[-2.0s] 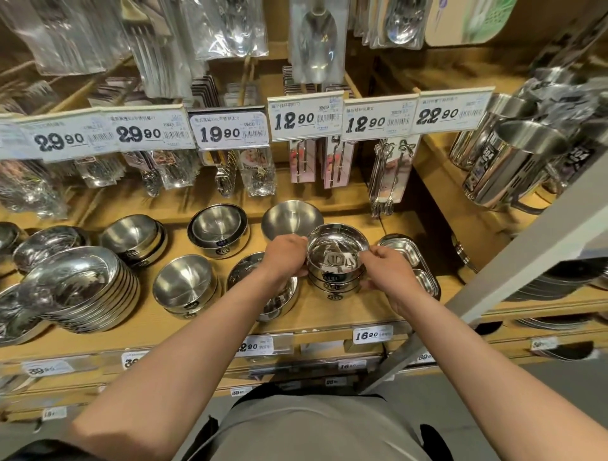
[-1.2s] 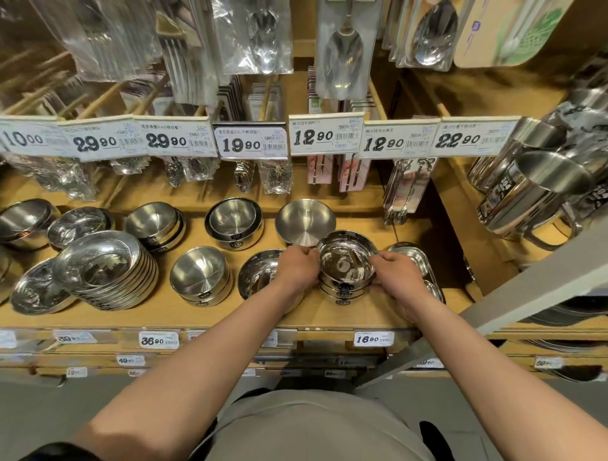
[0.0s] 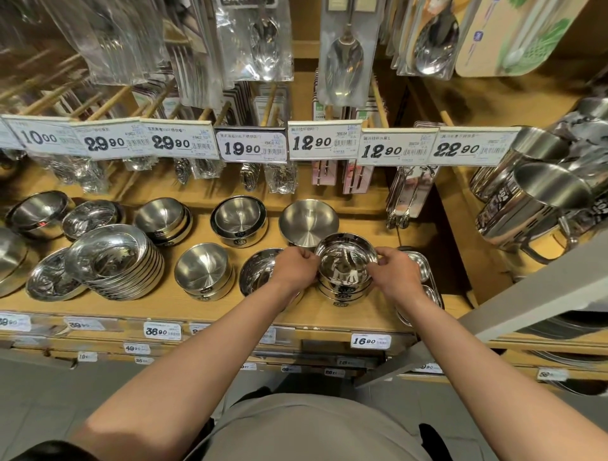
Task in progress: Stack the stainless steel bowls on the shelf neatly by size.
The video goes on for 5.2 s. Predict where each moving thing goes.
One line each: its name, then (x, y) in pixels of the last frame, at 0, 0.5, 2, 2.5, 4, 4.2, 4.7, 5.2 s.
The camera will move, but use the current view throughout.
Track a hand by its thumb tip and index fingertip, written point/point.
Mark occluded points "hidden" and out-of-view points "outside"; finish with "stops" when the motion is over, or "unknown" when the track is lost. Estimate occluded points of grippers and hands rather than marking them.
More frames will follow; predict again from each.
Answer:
stack of small brushed steel bowls: (204, 270) (204, 270) (192, 267) (185, 264) stops
shallow wide-rimmed steel bowl: (54, 277) (54, 277) (54, 277) (54, 277) (56, 272) (67, 272) (66, 275) (34, 243)
left hand: (315, 257)/(315, 269) (314, 254)/(315, 269) (176, 276)/(179, 283) (176, 280)/(173, 283) (44, 299)/(48, 303) (28, 291)/(31, 298) (31, 285)/(39, 284) outside
right hand: (367, 263)/(369, 250) (368, 265)/(372, 254) (275, 297)/(276, 293) (265, 291)/(276, 281) (155, 279)/(146, 266) (126, 288)/(113, 278) (78, 308)/(70, 299) (52, 240)/(76, 230)

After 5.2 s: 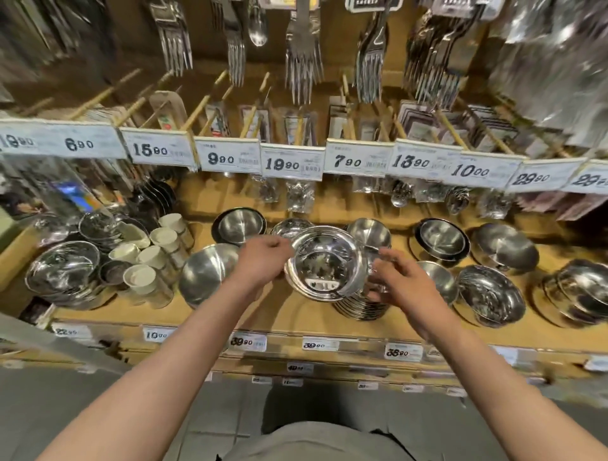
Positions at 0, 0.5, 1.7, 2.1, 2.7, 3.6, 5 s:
shallow wide-rimmed steel bowl: (324, 263) (372, 262) (371, 269) (371, 269) stops
large brushed steel bowl: (504, 248) (504, 248) (504, 248) (504, 248) (504, 248) (504, 245) (506, 269)
left hand: (292, 251)/(294, 255) (335, 262)/(342, 266) (340, 262)/(346, 260) (347, 261)/(348, 270) (395, 235)/(394, 231) (449, 243)/(454, 244) (429, 238)/(431, 237)
right hand: (373, 263)/(374, 252) (396, 271)/(393, 266) (400, 280)/(399, 284) (400, 280)/(397, 279) (481, 274)/(470, 274) (512, 266)/(510, 275) (530, 289)/(523, 291)

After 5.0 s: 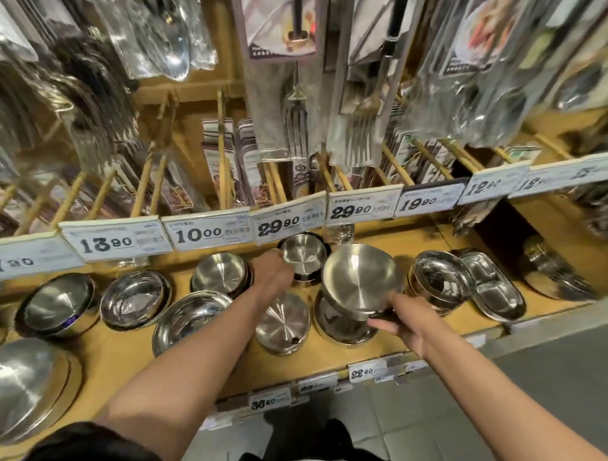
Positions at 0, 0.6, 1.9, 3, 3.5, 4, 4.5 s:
large brushed steel bowl: (361, 279) (366, 285) (349, 286) (31, 366) outside outside outside
small brushed steel bowl: (303, 254) (308, 254) (280, 310) stops
left hand: (281, 264)/(286, 261) (286, 253)/(280, 252) (255, 335)/(255, 327) outside outside outside outside
right hand: (377, 302)/(374, 303) (381, 312)/(380, 301) (368, 312)/(367, 310) (88, 360)/(102, 337) (3, 392)/(26, 373) (11, 390)/(34, 375) (24, 383)/(27, 379)

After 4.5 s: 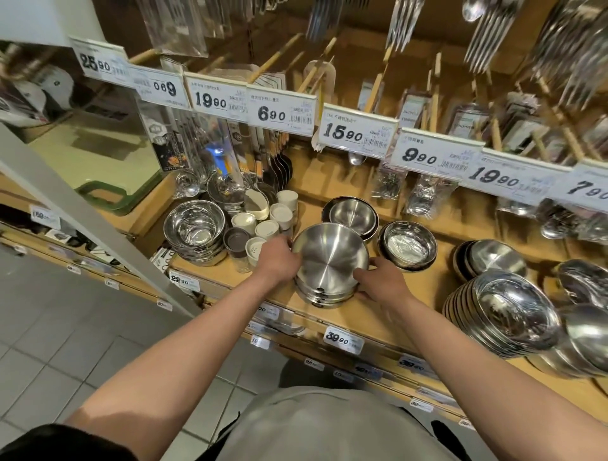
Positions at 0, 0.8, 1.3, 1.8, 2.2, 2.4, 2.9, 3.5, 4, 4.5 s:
left hand: (298, 252)/(295, 249) (297, 251)/(298, 250) (299, 250)/(297, 251) (298, 249)/(300, 253) (299, 248)/(298, 245) (299, 249)/(298, 244) (296, 242)/(294, 239) (464, 269)/(473, 269) (587, 369)/(566, 359) (582, 346)/(561, 346)
right hand: (352, 270)/(356, 269) (358, 270)/(357, 270) (362, 265)/(362, 265) (366, 269)/(362, 265) (363, 265)/(364, 259) (363, 265)/(368, 255) (376, 265)/(380, 261) outside/(600, 328) outside outside

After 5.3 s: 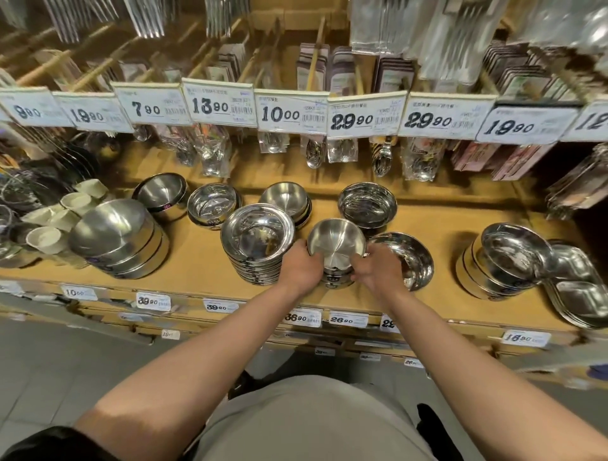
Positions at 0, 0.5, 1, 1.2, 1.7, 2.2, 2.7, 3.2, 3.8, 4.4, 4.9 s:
left hand: (320, 249)/(319, 248) (320, 245)/(317, 248) (308, 248)/(312, 241) (310, 247)/(315, 236) (313, 247)/(315, 235) (314, 250)/(312, 239) (340, 264)/(342, 260) (331, 263)/(337, 261) (294, 256)/(299, 253) (217, 256)/(227, 258) (225, 241)/(241, 243)
right hand: (349, 253)/(352, 257) (353, 256)/(359, 258) (355, 252)/(358, 247) (353, 253)/(365, 243) (352, 251)/(361, 248) (399, 253)/(394, 259) (411, 277)/(414, 283) (432, 287)/(431, 286) (397, 255)/(402, 249) (280, 279)/(291, 262) (277, 270)/(283, 245)

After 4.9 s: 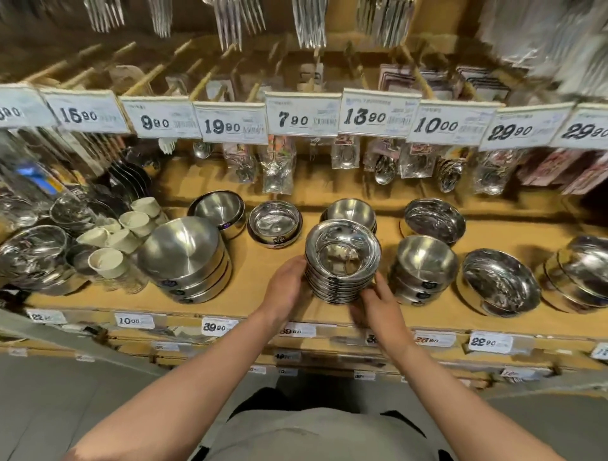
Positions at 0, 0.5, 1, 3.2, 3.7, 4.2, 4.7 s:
shallow wide-rimmed steel bowl: (342, 250) (311, 250) (298, 248) stops
stack of shallow wide-rimmed steel bowls: (340, 271) (309, 270) (297, 261) stops
polished medium steel bowl: (432, 222) (432, 222) (432, 222) (464, 223) (494, 262) (500, 275) (507, 268)
left hand: (310, 259)/(324, 261) (276, 268)/(284, 263) (262, 283)/(270, 285) (357, 226)/(323, 224) unknown
right hand: (362, 289)/(365, 262) (331, 289)/(329, 264) (331, 281)/(342, 265) (491, 234)/(491, 220) (526, 275)/(521, 264) (536, 289)/(528, 279) (511, 241)/(515, 227)

